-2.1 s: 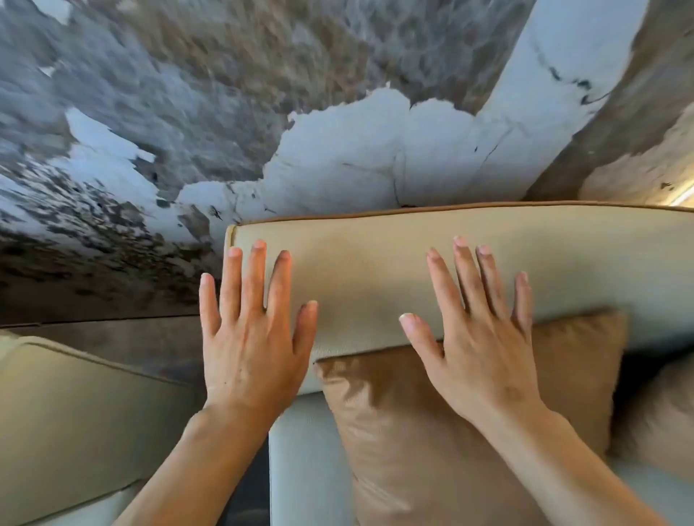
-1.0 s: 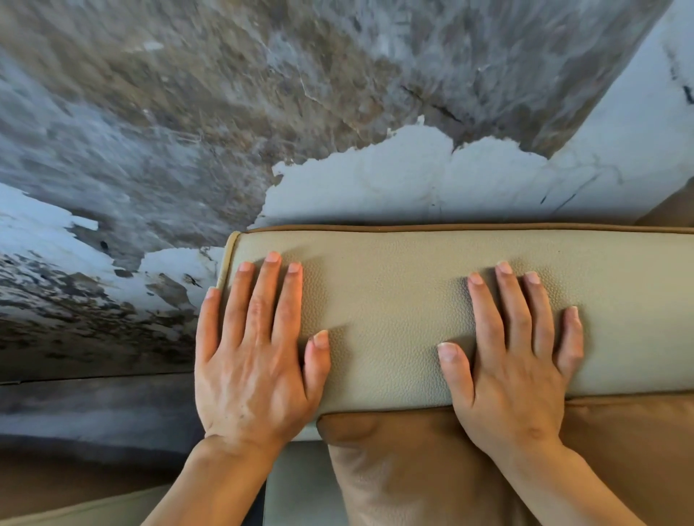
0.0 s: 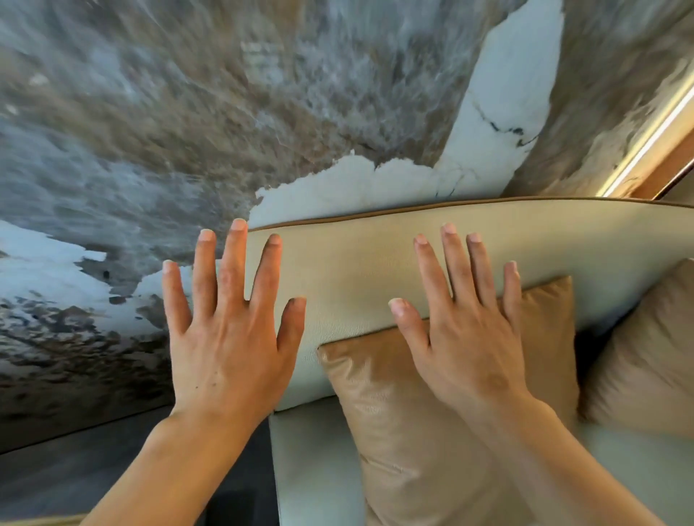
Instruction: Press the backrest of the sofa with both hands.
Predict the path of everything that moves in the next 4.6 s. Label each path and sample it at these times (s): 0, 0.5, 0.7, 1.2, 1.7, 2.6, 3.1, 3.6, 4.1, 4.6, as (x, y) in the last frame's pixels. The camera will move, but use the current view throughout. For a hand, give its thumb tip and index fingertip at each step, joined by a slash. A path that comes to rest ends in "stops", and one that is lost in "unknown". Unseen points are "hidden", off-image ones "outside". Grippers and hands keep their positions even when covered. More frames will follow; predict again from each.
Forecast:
cream leather sofa with curved armrest: (43, 522) (43, 522) (43, 522) (43, 522) (43, 522) (43, 522) (43, 522) (43, 522) outside outside

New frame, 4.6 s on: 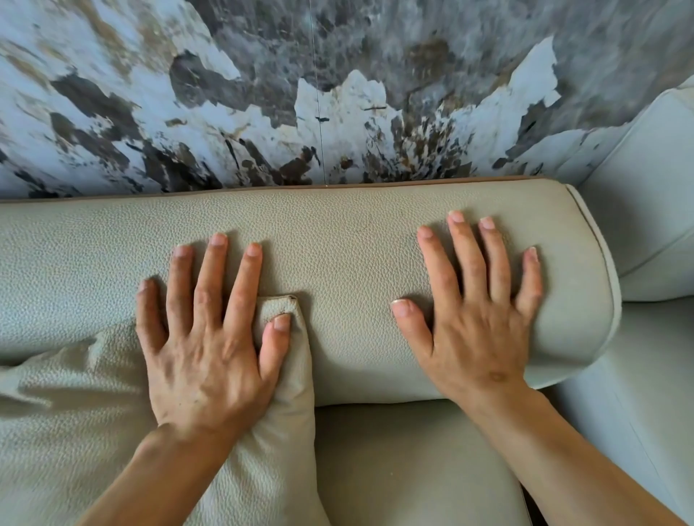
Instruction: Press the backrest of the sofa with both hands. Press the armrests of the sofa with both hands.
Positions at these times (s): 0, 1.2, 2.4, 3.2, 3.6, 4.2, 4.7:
cream leather sofa with curved armrest: (336, 369) (346, 324) (109, 464) stops
left hand: (276, 306)/(243, 240) (288, 216)/(253, 168) unknown
right hand: (400, 284)/(432, 222) (383, 189)/(403, 135) unknown

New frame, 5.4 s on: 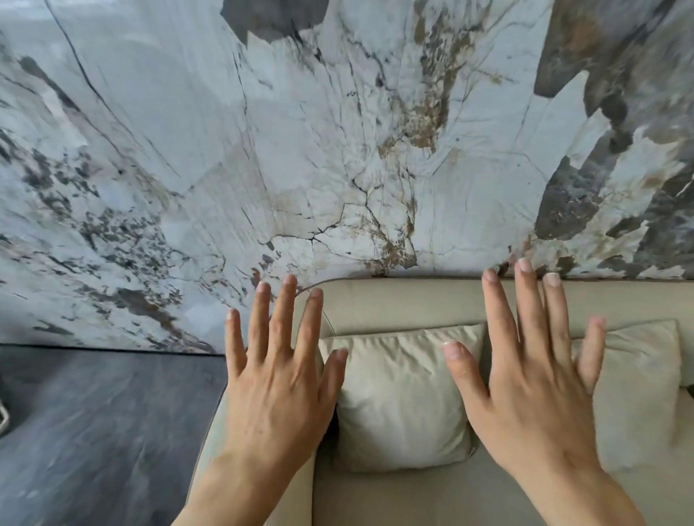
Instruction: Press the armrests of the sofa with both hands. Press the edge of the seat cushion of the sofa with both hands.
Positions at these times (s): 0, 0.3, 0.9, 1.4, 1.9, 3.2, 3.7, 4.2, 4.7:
cream leather sofa with curved armrest: (472, 456) (472, 456) (370, 379) (366, 368) (366, 366) (460, 455) stops
left hand: (334, 346)/(308, 295) (351, 328)/(331, 302) (353, 317)/(339, 297) (352, 302)/(340, 282) (354, 300)/(342, 281) (186, 293)/(166, 202) (254, 240)/(268, 158) (338, 254)/(381, 169) (229, 196)/(287, 145)
right hand: (448, 335)/(483, 273) (403, 328)/(422, 293) (384, 323)/(397, 298) (382, 309)/(397, 284) (381, 307)/(395, 283) (359, 334)/(479, 203) (373, 325)/(568, 222) unknown

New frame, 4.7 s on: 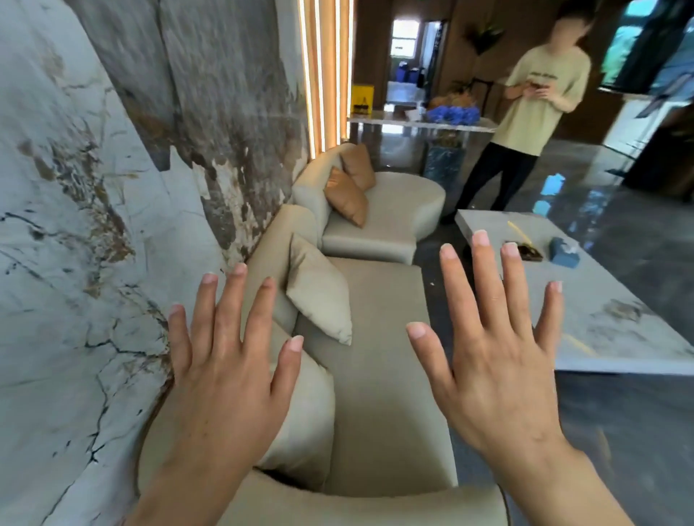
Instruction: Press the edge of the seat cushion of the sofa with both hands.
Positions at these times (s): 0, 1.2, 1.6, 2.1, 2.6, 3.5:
cream leather sofa with curved armrest: (342, 380) (342, 380) (342, 417) (342, 417) (344, 384) (346, 360)
left hand: (289, 335)/(258, 281) outside outside outside/(270, 512) (282, 489)/(281, 458) (291, 431)/(290, 410)
right hand: (415, 319)/(451, 251) outside outside outside (333, 500)/(348, 470) (334, 443)/(349, 421)

